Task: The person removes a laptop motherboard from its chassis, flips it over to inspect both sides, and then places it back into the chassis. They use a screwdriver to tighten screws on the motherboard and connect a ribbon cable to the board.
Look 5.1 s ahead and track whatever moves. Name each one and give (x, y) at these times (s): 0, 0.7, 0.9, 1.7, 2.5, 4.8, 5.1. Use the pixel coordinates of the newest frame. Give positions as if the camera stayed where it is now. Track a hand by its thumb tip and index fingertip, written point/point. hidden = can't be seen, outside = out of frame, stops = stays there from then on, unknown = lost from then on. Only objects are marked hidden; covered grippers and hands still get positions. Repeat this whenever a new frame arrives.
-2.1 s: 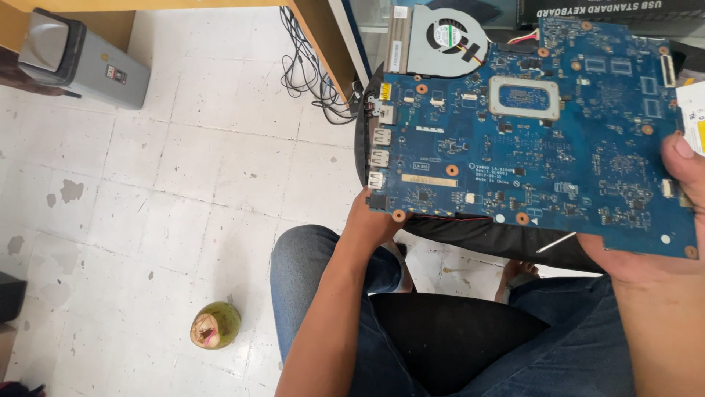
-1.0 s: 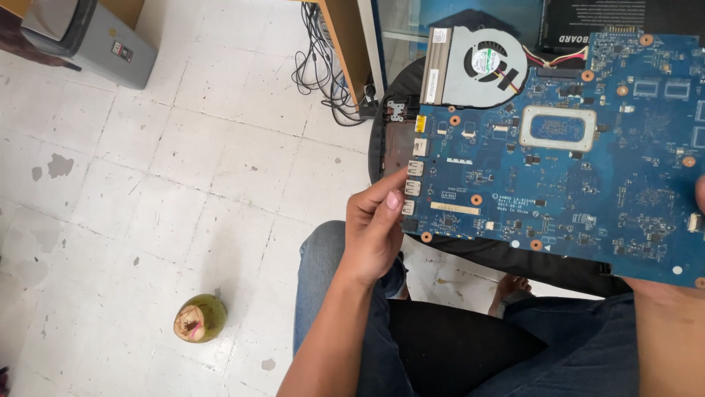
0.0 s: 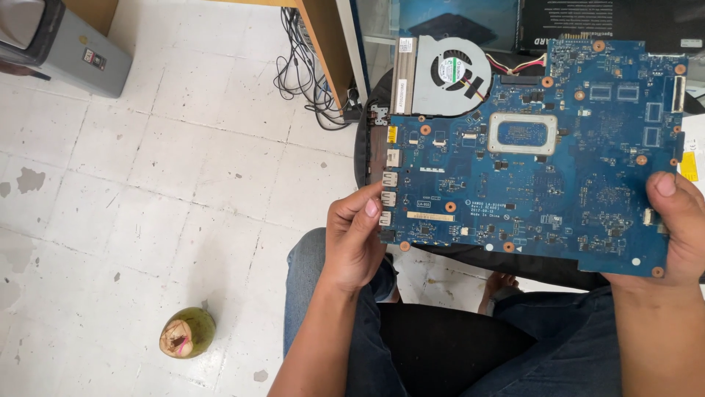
blue laptop motherboard with fan: (529, 165) (509, 170) (508, 171) (502, 173) (491, 182) (523, 215) (513, 161)
purple-handled screwdriver: hidden (556, 254) (556, 255) (559, 258) (650, 181) hidden hidden
left hand: (377, 204)/(393, 179) (377, 199)/(386, 187) (380, 199)/(393, 190) (380, 207)/(389, 194) (392, 251)/(386, 220) (385, 192)/(403, 184) (373, 158)/(389, 165)
right hand: (655, 177)/(626, 130) (628, 167)/(622, 138) (621, 162)/(596, 147) (605, 162)/(593, 164) (599, 160)/(585, 135) (613, 324)/(633, 281) (637, 210)/(621, 194)

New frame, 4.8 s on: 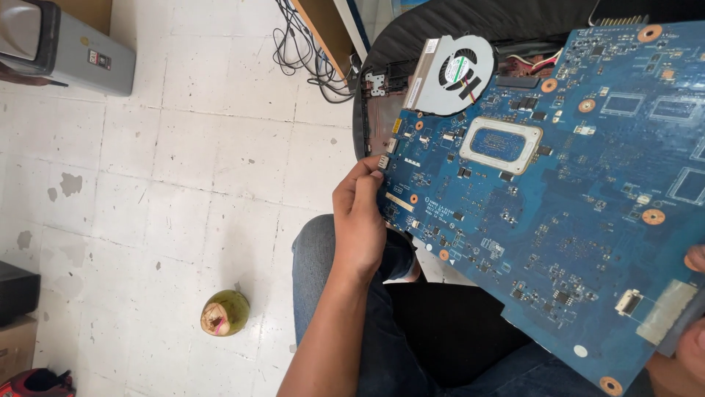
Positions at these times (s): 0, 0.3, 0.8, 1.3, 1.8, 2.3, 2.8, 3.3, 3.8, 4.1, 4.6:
blue laptop motherboard with fan: (542, 185) (519, 128) (433, 116) (428, 100) (424, 98) (427, 102) (428, 100) (432, 103) (436, 99) (446, 105) (444, 146)
purple-handled screwdriver: hidden hidden (595, 140) (551, 116) (550, 116) (548, 115) (547, 117) (548, 119) (557, 117) (579, 117) (588, 129)
left hand: (376, 176)/(397, 164) (355, 140)/(377, 145) (344, 118)/(355, 123) (371, 121)/(357, 99) (354, 121)/(346, 99) (363, 124)/(352, 100) (359, 122)/(353, 103) (365, 122)/(357, 102) (368, 125)/(356, 99) (368, 124)/(359, 109) (356, 144)/(357, 148)
right hand: (657, 302)/(684, 251) (686, 179)/(664, 157) (538, 122)/(549, 94) (506, 115)/(515, 92) (507, 115)/(519, 87) (507, 116)/(521, 93) (507, 116)/(522, 93) (510, 119)/(526, 98) (518, 117)/(534, 89) (530, 104)/(547, 89) (553, 91)/(560, 99)

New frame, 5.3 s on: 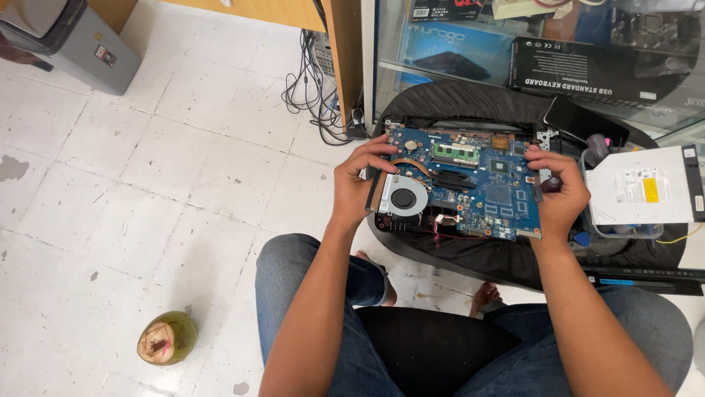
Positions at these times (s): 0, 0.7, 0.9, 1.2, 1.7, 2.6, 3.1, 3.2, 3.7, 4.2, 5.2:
blue laptop motherboard with fan: (458, 180) (470, 188) (475, 189) (483, 191) (498, 196) (507, 211) (497, 214) (499, 215) (495, 209) (495, 212) (401, 130)
purple-handled screwdriver: (552, 185) (586, 199) (596, 202) (613, 210) (634, 225) (637, 246) (622, 245) (624, 244) (617, 229) (618, 226) (476, 204)
left hand: (398, 170)/(395, 169) (400, 181)/(397, 180) (398, 179)/(397, 182) (401, 181)/(396, 183) (411, 187)/(407, 185) (420, 189)/(417, 190) (411, 187)/(395, 185) (405, 184)/(376, 179) (407, 188)/(385, 191) (405, 188)/(380, 196) (353, 121)/(352, 145)
right hand: (524, 161)/(532, 164) (561, 161)/(569, 170) (563, 163)/(578, 174) (576, 175)/(594, 182) (601, 186)/(618, 194) (611, 198)/(624, 213) (583, 224)/(608, 208) (581, 216)/(610, 207) (587, 208)/(602, 199) (583, 194)/(600, 199) (452, 200)/(455, 196)

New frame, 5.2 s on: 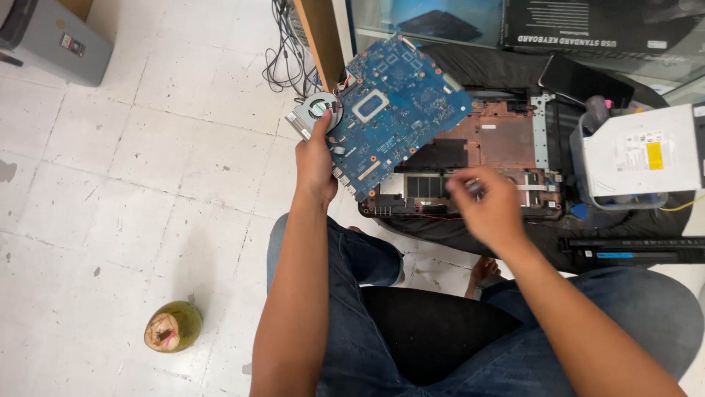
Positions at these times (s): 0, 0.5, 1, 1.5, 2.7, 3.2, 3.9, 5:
blue laptop motherboard with fan: (386, 112) (384, 135) (396, 145) (393, 142) (405, 161) (391, 146) (386, 148) (399, 163)
purple-handled screwdriver: (474, 189) (421, 216) (417, 219) (415, 220) (413, 225) (413, 228) stops
thin red and black cable with white plug: (424, 215) (403, 208) (395, 206) (394, 209) (392, 208) (395, 211) stops
left hand: (330, 108)/(334, 132) (327, 117)/(335, 145) (350, 120)/(328, 156) (343, 122)/(326, 157) (359, 141)/(345, 170) (307, 121)/(328, 141) (323, 129)/(335, 157) (341, 140)/(336, 166)
right hand: (448, 185)/(450, 182) (407, 208)/(402, 206) (400, 206)/(398, 204) (399, 208)/(396, 206) (397, 210)/(397, 209) stops

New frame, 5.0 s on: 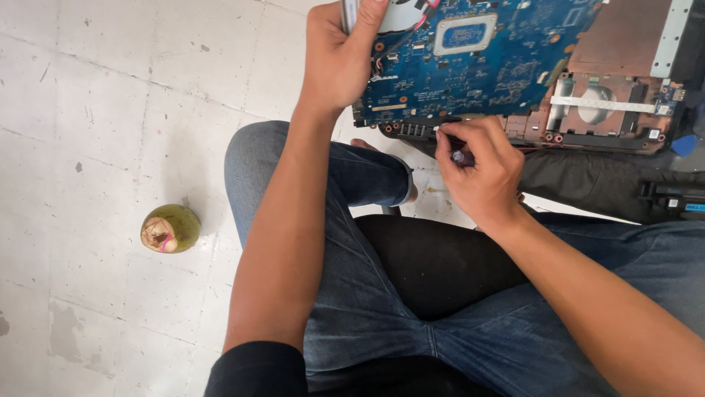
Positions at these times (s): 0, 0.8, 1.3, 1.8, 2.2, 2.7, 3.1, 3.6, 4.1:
blue laptop motherboard with fan: (468, 50) (491, 54) (504, 57) (505, 61) (504, 65) (504, 66) stops
purple-handled screwdriver: (462, 158) (465, 159) (466, 157) (468, 153) (462, 144) (455, 145) (461, 151) (464, 149) (465, 145)

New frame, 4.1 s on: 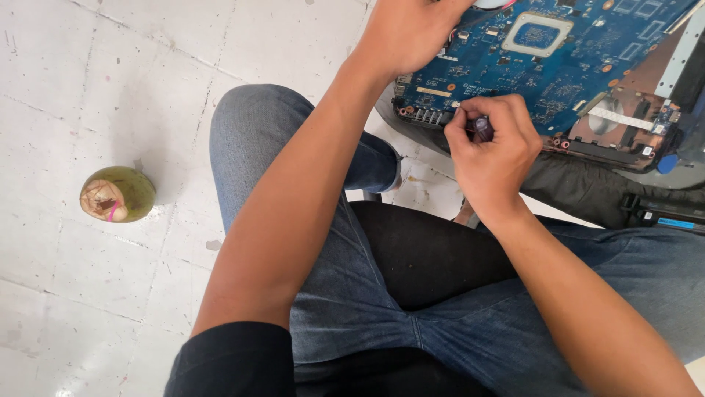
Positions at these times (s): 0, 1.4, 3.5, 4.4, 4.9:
purple-handled screwdriver: (483, 128) (476, 136) (478, 127) (479, 133) (659, 89)
thin red and black cable with white plug: (458, 109) (458, 114) (455, 108) (454, 115) (485, 126)
left hand: outside/(430, 19) outside/(441, 28) outside outside outside
right hand: (467, 110)/(464, 109) (468, 114)/(467, 112) (468, 109)/(466, 111) (470, 117)/(465, 116) (616, 74)/(620, 64)

